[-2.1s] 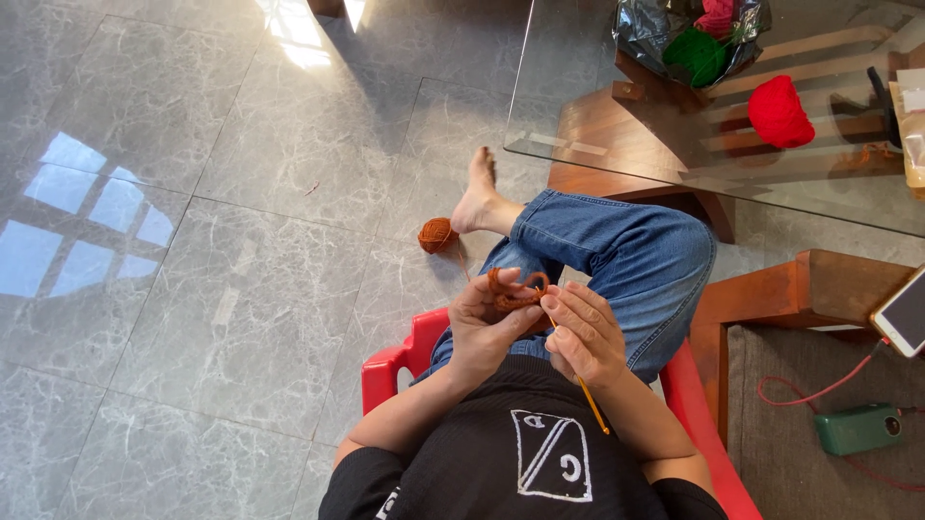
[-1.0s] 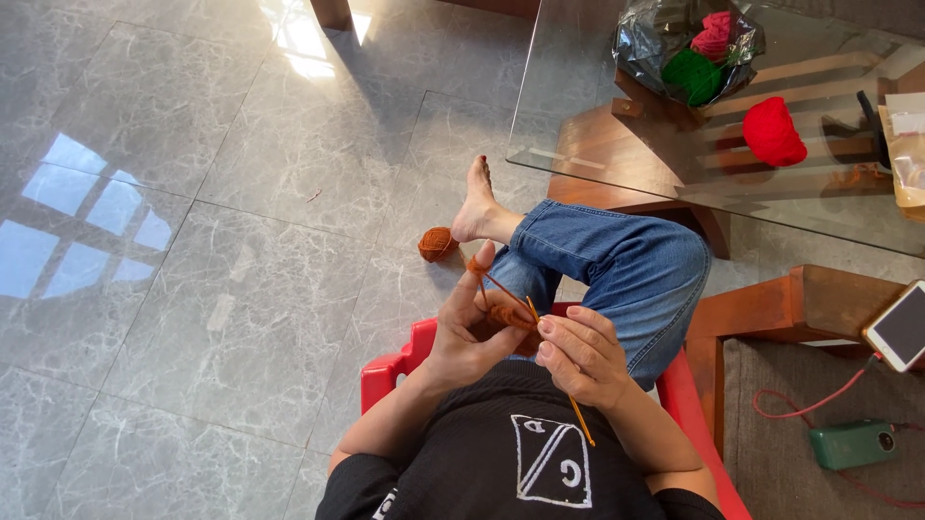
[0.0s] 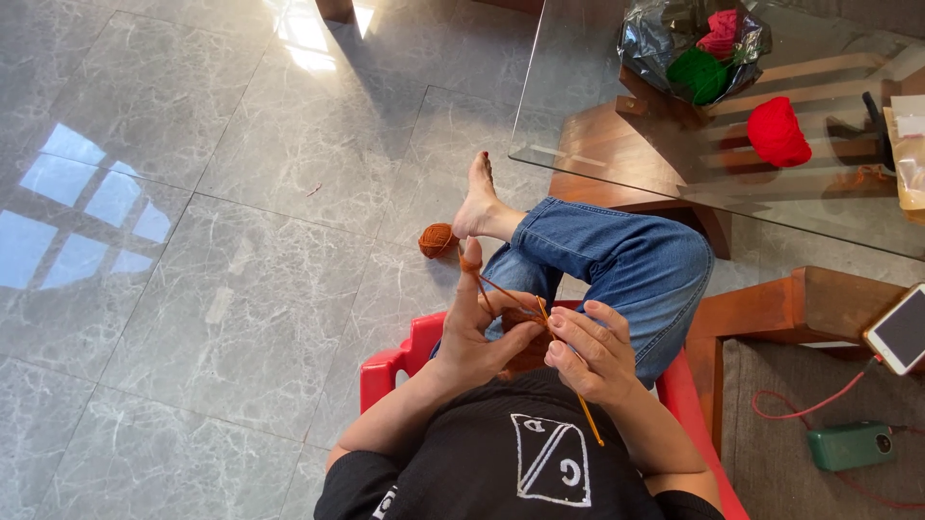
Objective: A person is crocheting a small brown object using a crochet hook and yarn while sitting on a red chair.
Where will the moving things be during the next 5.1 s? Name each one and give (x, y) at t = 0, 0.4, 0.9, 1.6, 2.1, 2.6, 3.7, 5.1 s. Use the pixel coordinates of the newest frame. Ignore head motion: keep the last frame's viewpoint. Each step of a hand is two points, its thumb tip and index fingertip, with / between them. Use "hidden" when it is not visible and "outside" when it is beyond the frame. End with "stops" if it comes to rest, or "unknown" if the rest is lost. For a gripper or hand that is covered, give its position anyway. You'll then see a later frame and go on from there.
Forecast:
orange crochet hook: (571, 376) (611, 363) (628, 332) (629, 332) (616, 301) (599, 364) (610, 331) (599, 318)
small brown crochet piece: (523, 344) (530, 342) (530, 338) (524, 324) (536, 330) (527, 326) (524, 338) (542, 330)
left hand: (536, 330)/(469, 243) (537, 330)/(469, 241) (531, 334)/(511, 259) (544, 328)/(538, 272) (548, 336)/(544, 278) (544, 322)/(533, 270) (539, 340)/(542, 279) (564, 338)/(524, 253)
right hand: (538, 358)/(541, 352) (589, 372)/(584, 353) (614, 338)/(601, 330) (607, 329)/(593, 329) (612, 306)/(603, 307) (564, 347)/(565, 348) (592, 333)/(589, 329) (577, 316)/(578, 317)

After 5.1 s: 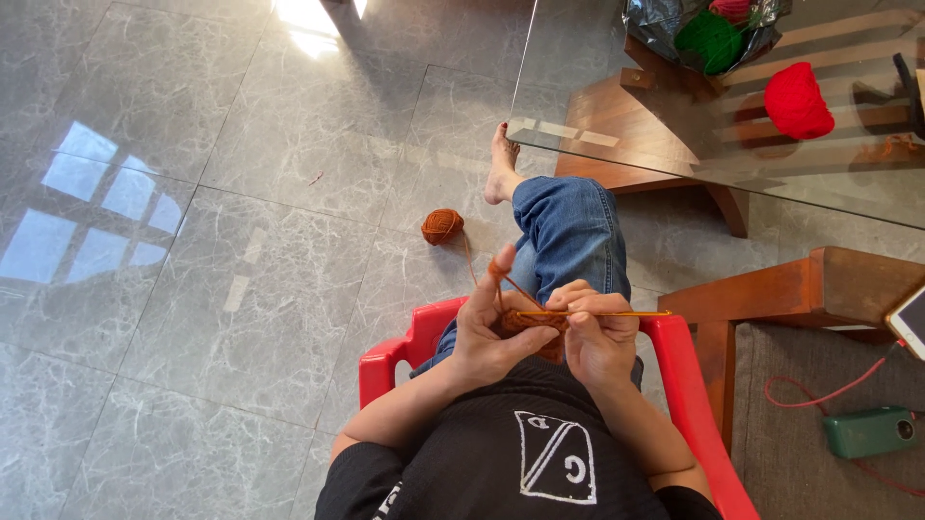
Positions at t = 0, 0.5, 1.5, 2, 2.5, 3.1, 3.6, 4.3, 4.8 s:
orange crochet hook: (596, 313) (590, 334) (608, 324) (626, 332) (613, 327) (600, 310) (582, 347) (619, 310) (640, 324)
small brown crochet piece: (535, 326) (524, 315) (530, 341) (526, 343) (518, 367) (538, 316) stops
left hand: (557, 336)/(515, 246) (551, 325)/(510, 246) (545, 356)/(524, 241) (541, 358)/(536, 254) (526, 380)/(565, 308) (564, 332)/(513, 248) (559, 330)/(531, 251) (552, 329)/(538, 261) (559, 333)/(551, 286)
right hand: (573, 312)/(574, 312) (553, 326)/(556, 320) (596, 330)/(586, 325) (609, 338)/(601, 329) (599, 340)/(590, 336) (576, 307)/(572, 309) (558, 330)/(566, 330) (610, 311)/(599, 312) (621, 331)/(611, 330)

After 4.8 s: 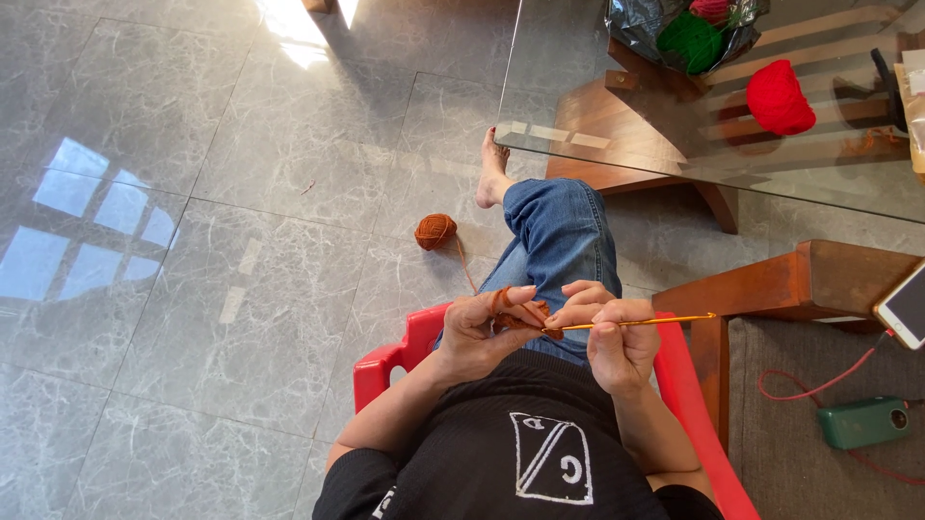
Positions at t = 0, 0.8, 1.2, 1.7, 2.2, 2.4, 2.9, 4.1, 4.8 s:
orange crochet hook: (629, 322) (629, 325) (628, 331) (599, 378) (603, 344) (586, 341) (606, 361) (584, 337) (601, 333)
small brown crochet piece: (532, 322) (532, 327) (532, 327) (519, 315) (534, 327) (531, 324) (518, 309) (516, 318) (519, 324)
left hand: (549, 334)/(539, 287) (549, 337)/(545, 299) (551, 336)/(546, 301) (539, 321)/(524, 286) (549, 340)/(519, 266) stops
right hand: (610, 330)/(600, 329) (606, 332)/(599, 329) (596, 336)/(591, 333) (564, 365)/(570, 355) (569, 339)/(570, 331) (556, 336)/(558, 336) (572, 353)/(570, 341) (555, 330)/(554, 325) (582, 336)/(573, 325)

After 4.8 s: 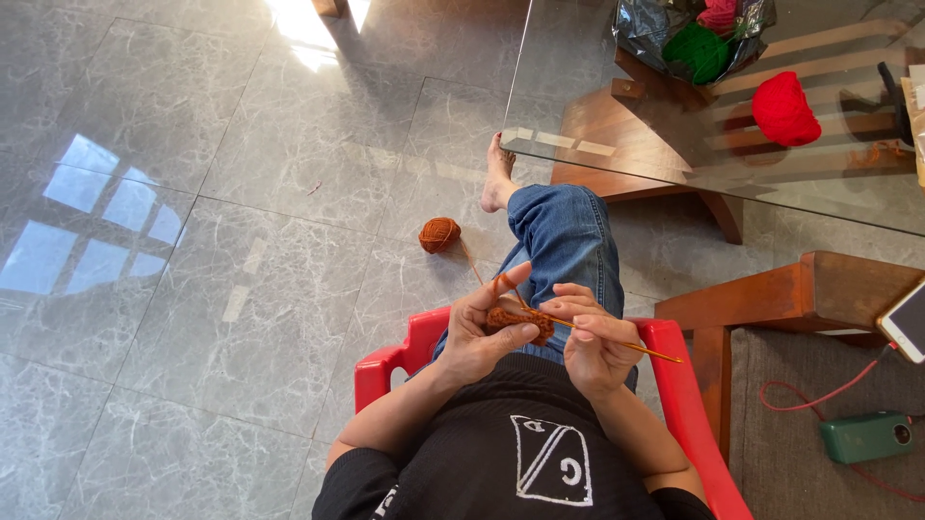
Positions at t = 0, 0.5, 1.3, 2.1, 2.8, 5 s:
orange crochet hook: (604, 335) (618, 343) (578, 295) (573, 283) (609, 291) hidden
small brown crochet piece: (522, 324) (516, 336) (543, 316) (544, 315) (590, 338) hidden
left hand: (544, 338)/(528, 267) (530, 348)/(540, 294) (542, 319)/(545, 284) (529, 290)/(537, 279) (486, 271)/(493, 264) unknown
right hand: (585, 337)/(576, 326) (597, 346)/(589, 335) (564, 296)/(562, 300) (577, 287)/(563, 286) (600, 289)/(591, 295) unknown

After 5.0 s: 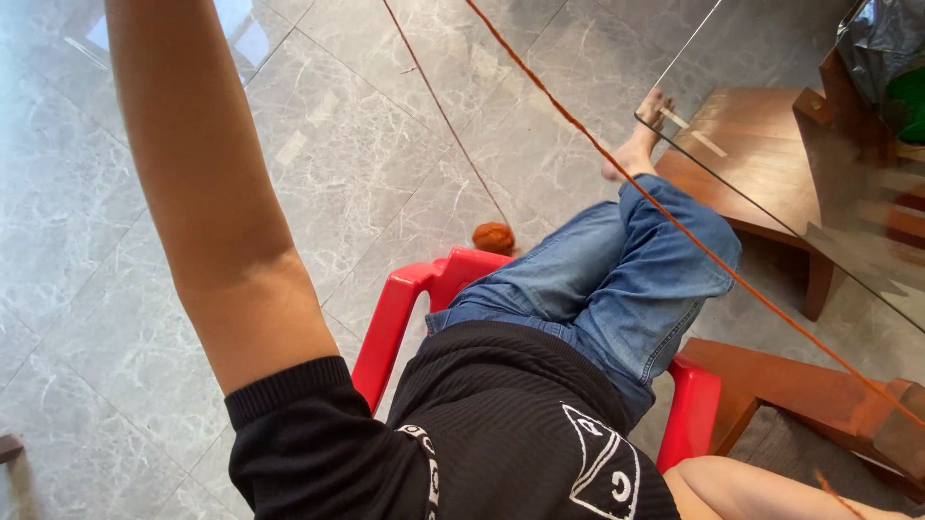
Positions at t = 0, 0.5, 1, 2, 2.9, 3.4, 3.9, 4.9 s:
orange crochet hook: hidden hidden hidden (639, 254) (635, 278) (640, 270) (633, 294) (630, 318)
small brown crochet piece: hidden hidden (870, 440) (601, 295) (582, 292) (578, 270) (567, 273) (577, 290)
brown yarn ball: hidden (416, 185) (408, 130) (363, 143) stops

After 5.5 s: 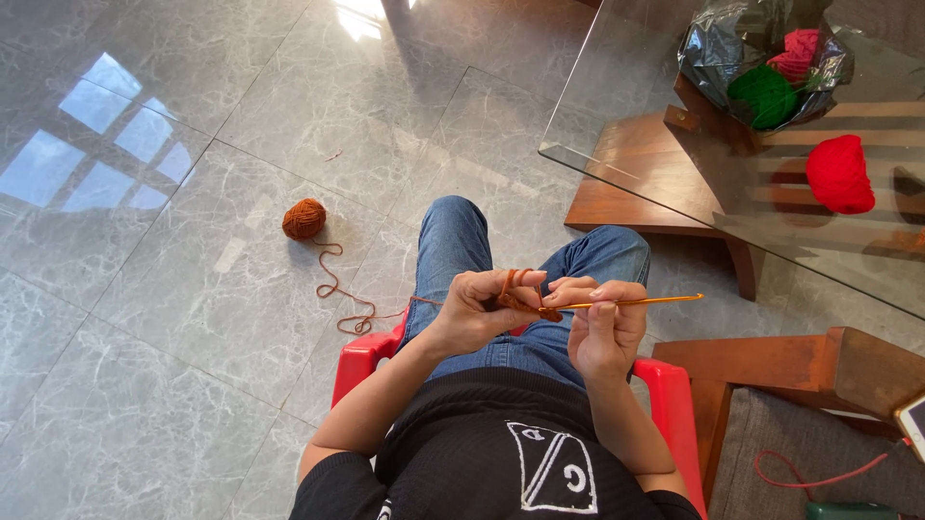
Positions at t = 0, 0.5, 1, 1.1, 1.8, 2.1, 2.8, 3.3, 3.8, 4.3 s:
orange crochet hook: (622, 302) (624, 322) (610, 364) (608, 363) (568, 330) (579, 328) (590, 331) (622, 347) (585, 306) (608, 303)
small brown crochet piece: (529, 303) (527, 309) (528, 303) (527, 302) (524, 299) (533, 310) (538, 312) (532, 308) (541, 321) (562, 329)
left hand: (543, 322)/(545, 275) (540, 329)/(548, 284) (548, 325)/(546, 271) (548, 323)/(543, 267) (539, 300)/(530, 258) (539, 311)/(531, 266) (542, 315)/(528, 262) (538, 307)/(532, 266) (543, 313)/(540, 283) (526, 280)/(529, 261)
right hand: (609, 305)/(597, 300) (592, 324)/(586, 318) (570, 344)/(573, 334) (573, 347)/(575, 335) (544, 303)/(544, 303) (556, 312)/(556, 308) (568, 327)/(564, 323) (598, 339)/(592, 327) (571, 302)/(566, 302) (615, 305)/(597, 306)

